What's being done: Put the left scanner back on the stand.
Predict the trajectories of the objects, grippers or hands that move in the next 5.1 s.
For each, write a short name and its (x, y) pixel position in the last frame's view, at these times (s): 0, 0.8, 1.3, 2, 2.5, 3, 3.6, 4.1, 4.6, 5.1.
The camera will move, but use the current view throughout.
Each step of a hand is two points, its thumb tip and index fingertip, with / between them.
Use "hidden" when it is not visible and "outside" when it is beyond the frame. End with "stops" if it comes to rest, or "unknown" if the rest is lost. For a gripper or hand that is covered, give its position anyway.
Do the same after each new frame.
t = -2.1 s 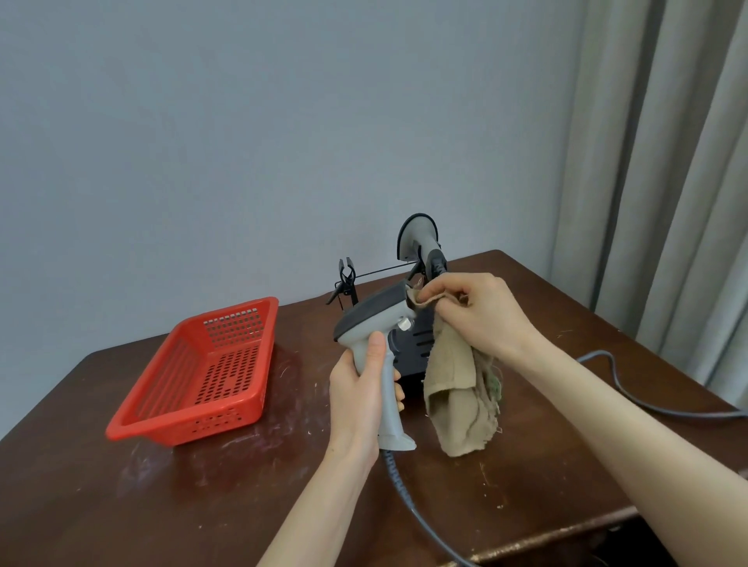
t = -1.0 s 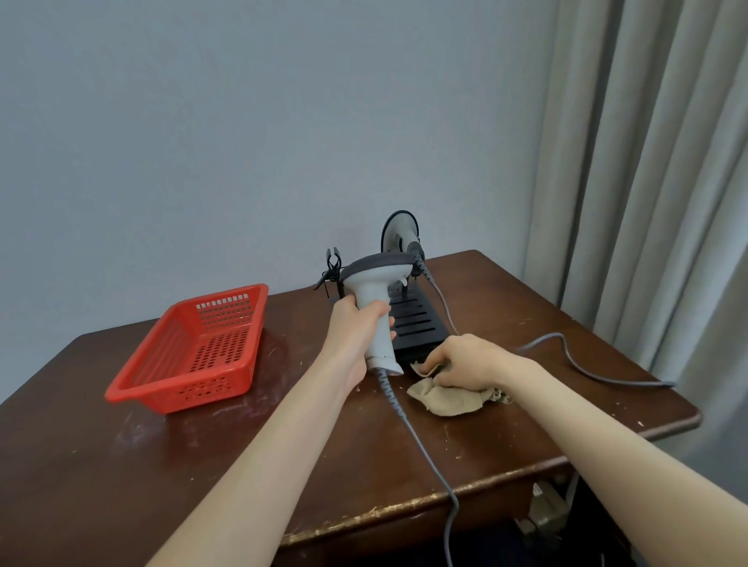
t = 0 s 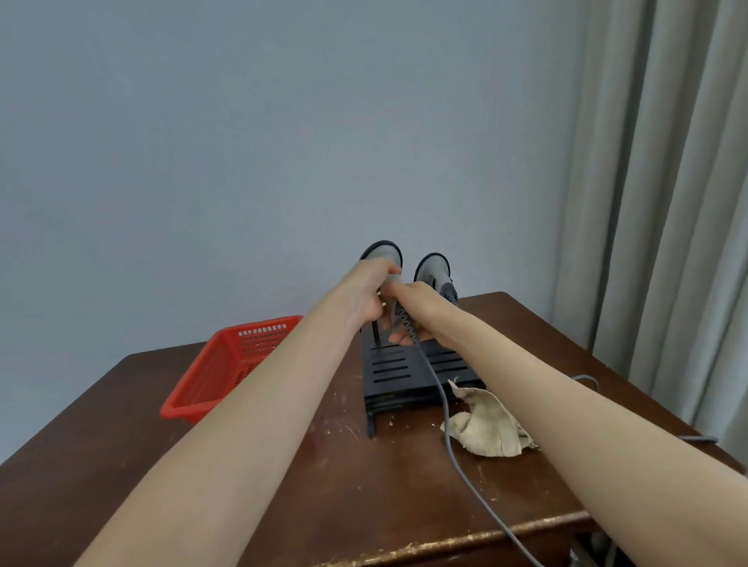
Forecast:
light gray corded barcode scanner: (387, 272) (378, 264) (373, 271) (364, 277) (365, 282) (367, 286) stops
left hand: (398, 276)/(395, 279) (380, 329)/(335, 300) (384, 326)/(365, 323) (379, 326)/(368, 326) (379, 326)/(368, 328) (377, 327)/(367, 326) (377, 328)/(365, 321) (341, 312)/(333, 289) (461, 332)/(450, 357) (457, 393)/(467, 370)
right hand: (384, 288)/(379, 311) (377, 277)/(373, 295) (370, 283)/(369, 297) (357, 284)/(361, 288) (363, 289)/(367, 296) (362, 295)/(371, 289) (369, 296)/(373, 295) (380, 272)/(399, 270) (460, 350)/(471, 345) (488, 421)/(500, 412)

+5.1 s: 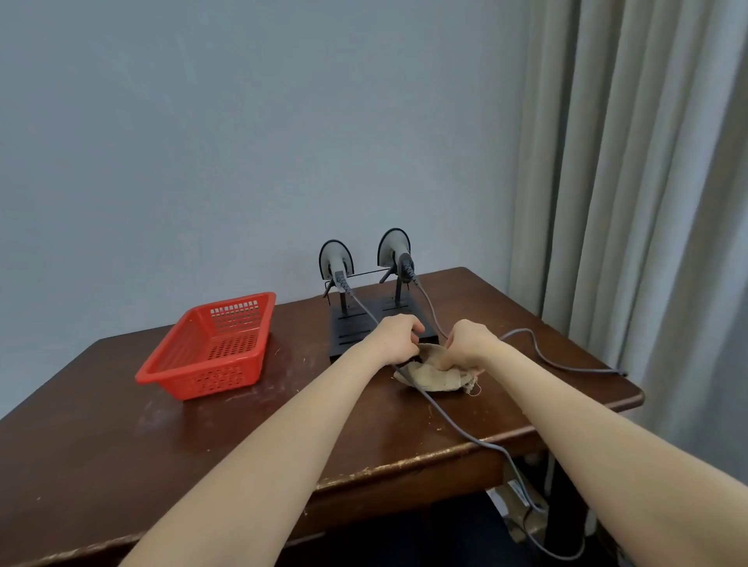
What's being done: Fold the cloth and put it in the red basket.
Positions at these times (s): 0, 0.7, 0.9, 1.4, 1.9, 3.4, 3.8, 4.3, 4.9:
beige frayed cloth: (437, 371) (345, 268) (316, 317) (290, 322) (277, 328) (299, 406) (300, 397) (257, 293) (226, 336)
left hand: (411, 346)/(421, 328) (328, 245)/(341, 254) (305, 292)/(310, 292) (257, 289)/(269, 297) (252, 279)/(257, 282) (266, 384)/(255, 365) (299, 403)/(295, 384) (264, 290)/(259, 290) (224, 335)/(222, 328)
right hand: (438, 368)/(449, 361) (362, 246)/(355, 239) (322, 283)/(318, 279) (302, 281)/(302, 277) (280, 308)/(297, 317) (309, 395)/(304, 362) (306, 390)/(312, 380) (255, 283)/(262, 295) (256, 304)/(257, 296)

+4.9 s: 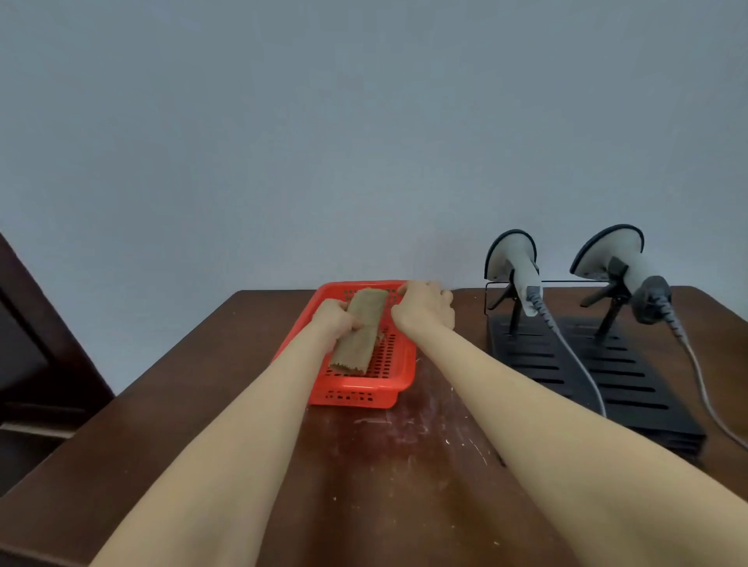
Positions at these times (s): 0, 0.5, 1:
beige frayed cloth: (360, 330) (361, 349) (363, 338)
left hand: (359, 331)/(356, 319) (357, 352)/(370, 331) (359, 345)/(369, 320)

